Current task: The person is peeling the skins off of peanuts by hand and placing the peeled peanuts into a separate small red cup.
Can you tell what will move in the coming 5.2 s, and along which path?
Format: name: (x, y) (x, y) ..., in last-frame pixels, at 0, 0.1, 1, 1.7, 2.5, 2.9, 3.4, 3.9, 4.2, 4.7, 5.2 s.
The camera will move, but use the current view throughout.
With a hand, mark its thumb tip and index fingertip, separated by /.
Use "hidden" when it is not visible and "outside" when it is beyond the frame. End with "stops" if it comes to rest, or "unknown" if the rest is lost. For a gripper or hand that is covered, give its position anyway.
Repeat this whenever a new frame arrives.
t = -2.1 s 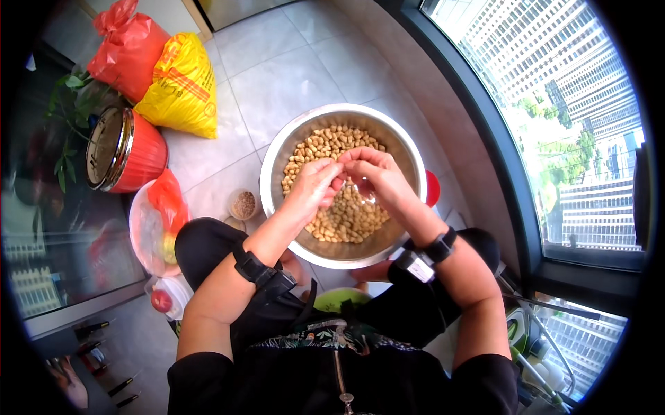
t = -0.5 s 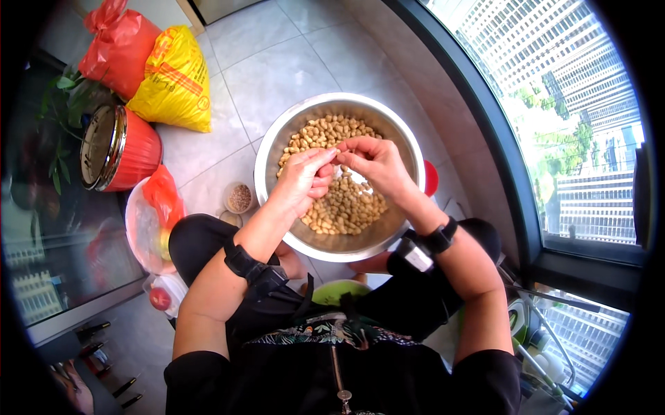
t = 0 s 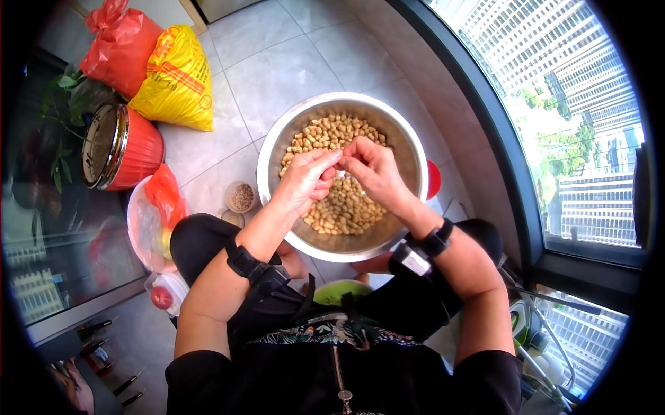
handful of shelled peanut kernels: hidden hidden hidden (329, 171) (307, 169) hidden hidden hidden hidden hidden hidden
left hand: (335, 153)/(337, 163) (336, 155)/(337, 166) (332, 151)/(335, 164) (331, 155)/(342, 156) (316, 152)/(327, 147) (317, 156)/(329, 152) (327, 153)/(331, 163) (328, 155)/(338, 160) (335, 158)/(343, 164) (342, 153)/(337, 166) (344, 153)/(343, 165)
right hand: (344, 156)/(349, 161) (342, 159)/(349, 164) (347, 153)/(346, 157) (350, 150)/(348, 148) (348, 183)/(349, 185) (345, 186)/(351, 185) (346, 148)/(341, 153) (385, 198)/(387, 199) (382, 207)/(383, 207) (350, 167)/(359, 164) (351, 163)/(358, 162)

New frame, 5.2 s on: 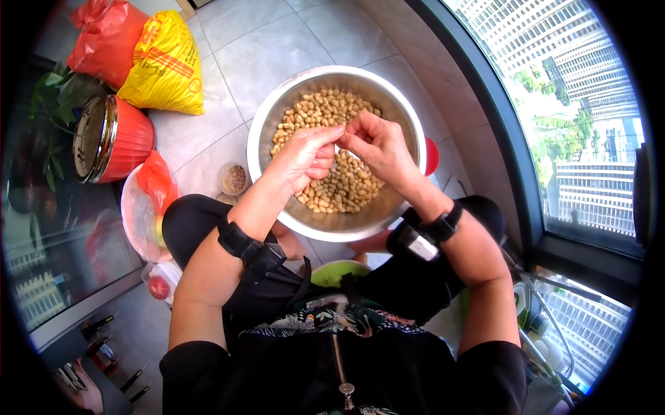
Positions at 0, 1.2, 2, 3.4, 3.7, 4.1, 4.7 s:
peanut in shell: (344, 130) (328, 137) hidden hidden hidden hidden hidden
left hand: (337, 126)/(337, 140) (329, 133)/(337, 138) (329, 139)/(342, 135) (337, 132)/(336, 141) (340, 138)/(338, 146) (339, 139)/(335, 145) (334, 137)/(338, 142)
right hand: (345, 137)/(352, 136) (342, 145)/(338, 134) (361, 171)/(360, 172) (348, 141)/(349, 135) (347, 147)/(354, 145) (347, 146)/(356, 146) (347, 143)/(346, 139)

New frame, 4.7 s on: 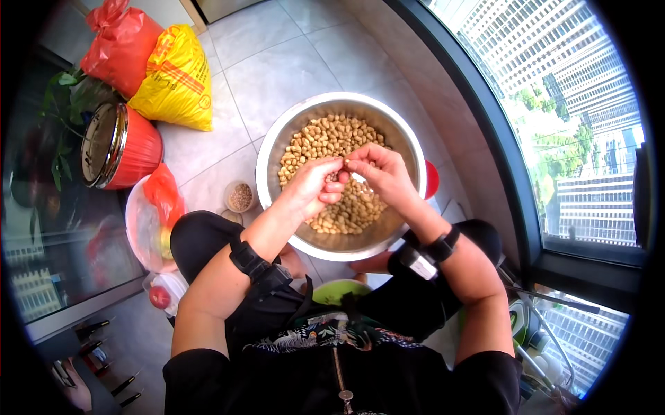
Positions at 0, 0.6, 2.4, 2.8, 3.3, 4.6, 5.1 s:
right hand: (351, 167)/(350, 164) (385, 137)/(378, 136) (348, 168)/(350, 158) (349, 171)/(355, 167) (351, 158)/(346, 156) (383, 176)/(384, 180) (367, 168)/(370, 168)

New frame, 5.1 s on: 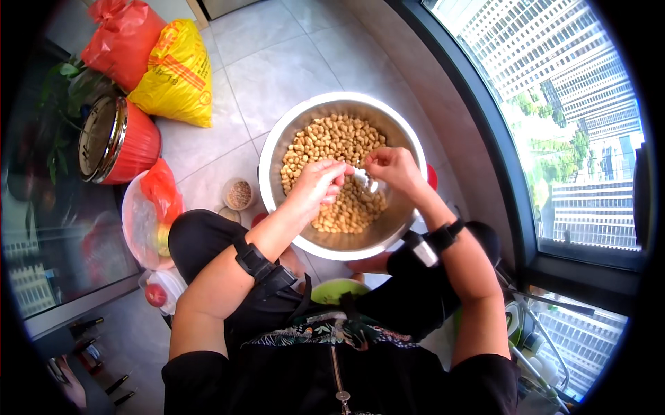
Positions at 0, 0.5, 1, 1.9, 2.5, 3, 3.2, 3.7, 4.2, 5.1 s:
peanut in shell: (366, 164) (354, 157) (353, 164) (343, 156) (357, 160) (351, 158) (352, 159) (340, 161) hidden hidden
left hand: (345, 166)/(352, 172) (347, 158)/(348, 164) (346, 159)/(349, 167) (337, 155)/(344, 162) (347, 158)/(355, 163) (346, 160)/(347, 169) (345, 158)/(348, 168) (337, 156)/(345, 163) (336, 157)/(350, 164) (344, 156)/(354, 170)
right hand: (370, 168)/(373, 169) (361, 160)/(354, 152) (357, 168)/(365, 168) (355, 168)/(350, 156) (364, 160)/(352, 159) (359, 164)/(352, 160) (358, 160)/(351, 153) (352, 171)/(346, 157) (377, 155)/(366, 153) (357, 163)/(353, 170)

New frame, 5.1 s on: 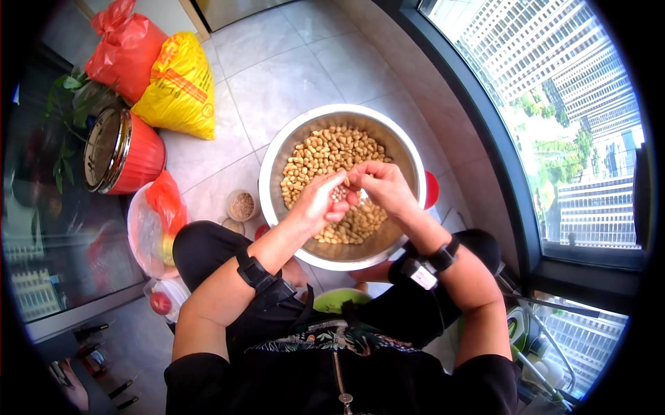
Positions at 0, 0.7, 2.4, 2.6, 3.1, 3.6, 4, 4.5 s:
handful of shelled peanut kernels: (339, 193) (340, 188) (327, 188) (324, 188) (320, 184) hidden hidden hidden
left hand: (340, 168)/(351, 181) (344, 167)/(349, 177) (335, 176)/(347, 175) (334, 177)/(345, 176) (331, 172)/(342, 171) (337, 166)/(337, 178) (336, 162)/(340, 170) (330, 165)/(331, 170)
right hand: (353, 175)/(349, 182) (366, 173)/(364, 173) (372, 180)/(374, 183) (370, 184)/(371, 186) (367, 182)/(370, 184) (350, 171)/(351, 172) (347, 167)/(344, 161) (338, 172)/(338, 171)

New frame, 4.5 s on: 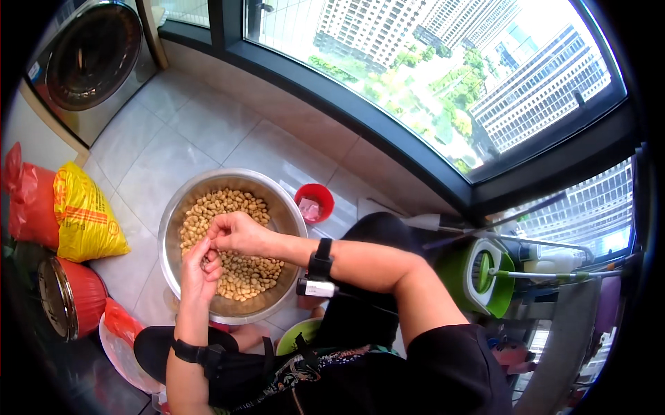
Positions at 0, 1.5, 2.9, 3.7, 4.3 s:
left hand: (204, 239)/(209, 242) (201, 243)/(208, 244) (204, 245)/(214, 239) (216, 237)/(227, 245) (214, 237)/(222, 244)
right hand: (211, 242)/(212, 240) (213, 270)/(215, 253) (252, 222)/(256, 223) (232, 225)/(236, 227) (223, 240)/(225, 238)

